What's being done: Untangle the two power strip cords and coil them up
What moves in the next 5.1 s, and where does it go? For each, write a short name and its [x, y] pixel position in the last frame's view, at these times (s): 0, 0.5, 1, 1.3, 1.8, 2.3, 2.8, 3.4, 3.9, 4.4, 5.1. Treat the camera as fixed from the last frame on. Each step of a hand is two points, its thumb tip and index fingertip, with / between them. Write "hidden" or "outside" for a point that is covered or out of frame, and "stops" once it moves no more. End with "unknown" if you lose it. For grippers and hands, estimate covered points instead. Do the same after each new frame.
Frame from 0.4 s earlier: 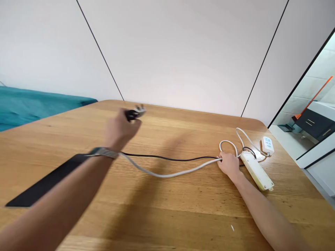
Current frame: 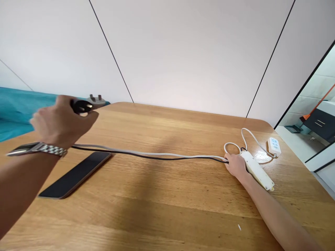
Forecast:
long cream power strip: [257, 171] [272, 177] [278, 175] stops
black and white cords with plugs: [157, 156] [143, 160] [156, 170] [161, 173] [193, 154] [194, 156] [196, 160] stops
right hand: [224, 158]/[226, 161] [231, 157]/[235, 163] [234, 163]/[235, 165] [221, 170]/[219, 162] [210, 155]/[216, 156] [211, 144]/[215, 158] [206, 150]/[208, 155] [208, 147]/[208, 149] [215, 143]/[217, 147] [220, 141]/[224, 145] [199, 159]/[201, 155]

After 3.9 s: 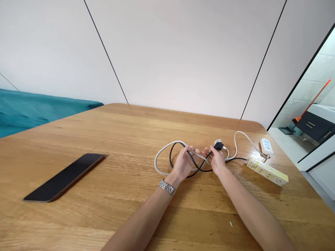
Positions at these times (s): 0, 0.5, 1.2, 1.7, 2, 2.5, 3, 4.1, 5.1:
long cream power strip: [267, 172] [267, 172] [267, 172] [267, 172] [267, 172] [267, 172] [267, 172] [267, 172] [210, 163]
black and white cords with plugs: [194, 159] [193, 160] [192, 160] [190, 161] [192, 161] [187, 159] [197, 160] [187, 160] [181, 160]
left hand: [190, 146]/[192, 150] [183, 140]/[183, 148] [190, 144]/[189, 156] [169, 145]/[170, 151] [161, 148]/[157, 153] [163, 145]/[168, 149] [187, 170]/[191, 179] [191, 163]/[188, 158] [180, 153]/[178, 153]
right hand: [210, 143]/[211, 148] [214, 142]/[218, 146] [193, 160]/[196, 156] [199, 157]/[203, 157] [211, 146]/[212, 152] [194, 161]/[196, 163] [193, 166]/[193, 164] [224, 171]/[230, 153] [213, 164]/[215, 161]

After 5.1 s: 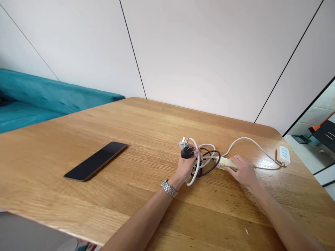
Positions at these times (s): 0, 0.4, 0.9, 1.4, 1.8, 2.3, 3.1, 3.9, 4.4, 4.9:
long cream power strip: [228, 164] [236, 171] [236, 171] [243, 171] [232, 173] [227, 155] [177, 134] [168, 127] [162, 123] [148, 122]
small white power strip: [284, 155] [284, 155] [279, 153] [247, 161] [235, 162] [239, 166] [185, 130] [179, 126] [174, 121] [161, 120]
black and white cords with plugs: [199, 158] [210, 162] [218, 160] [223, 154] [225, 153] [227, 151] [175, 121] [165, 118] [157, 114] [142, 112]
left hand: [199, 150]/[195, 150] [219, 170]/[215, 170] [225, 171]/[225, 168] [236, 167]/[231, 156] unknown
right hand: [227, 165]/[229, 162] [246, 160]/[243, 153] [271, 156]/[272, 153] [241, 183]/[242, 165] [224, 175]/[226, 161] [238, 173]/[235, 162] [240, 166]/[237, 171] [239, 166]/[236, 172] [238, 166]/[235, 174] [238, 166]/[240, 176]

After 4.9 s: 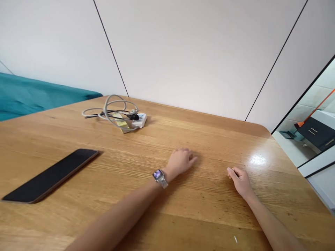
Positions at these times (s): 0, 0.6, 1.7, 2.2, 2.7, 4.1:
left hand: [195, 157]/[190, 159] [217, 193]/[209, 196] [224, 193]/[222, 191] [226, 197]/[227, 196] [224, 196]/[221, 197] [222, 189]/[223, 194]
right hand: [228, 168]/[230, 179] [237, 169]/[234, 182] [235, 168]/[234, 185] [234, 170]/[233, 188] [235, 170]/[235, 189] [233, 174]/[232, 188]

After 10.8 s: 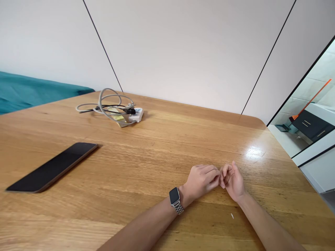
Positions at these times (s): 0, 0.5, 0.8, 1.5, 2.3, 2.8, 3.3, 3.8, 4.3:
left hand: [217, 174]/[217, 180] [218, 174]/[218, 178] [219, 175]/[218, 180] [216, 173]/[217, 179] [217, 165]/[211, 172] [207, 157]/[199, 169] [206, 157]/[197, 169] [206, 157]/[196, 168] [218, 170]/[209, 174]
right hand: [232, 161]/[226, 177] [233, 160]/[227, 177] [232, 161]/[226, 177] [233, 161]/[227, 176] [230, 163]/[228, 177] [223, 169]/[226, 180] [228, 166]/[233, 179] stops

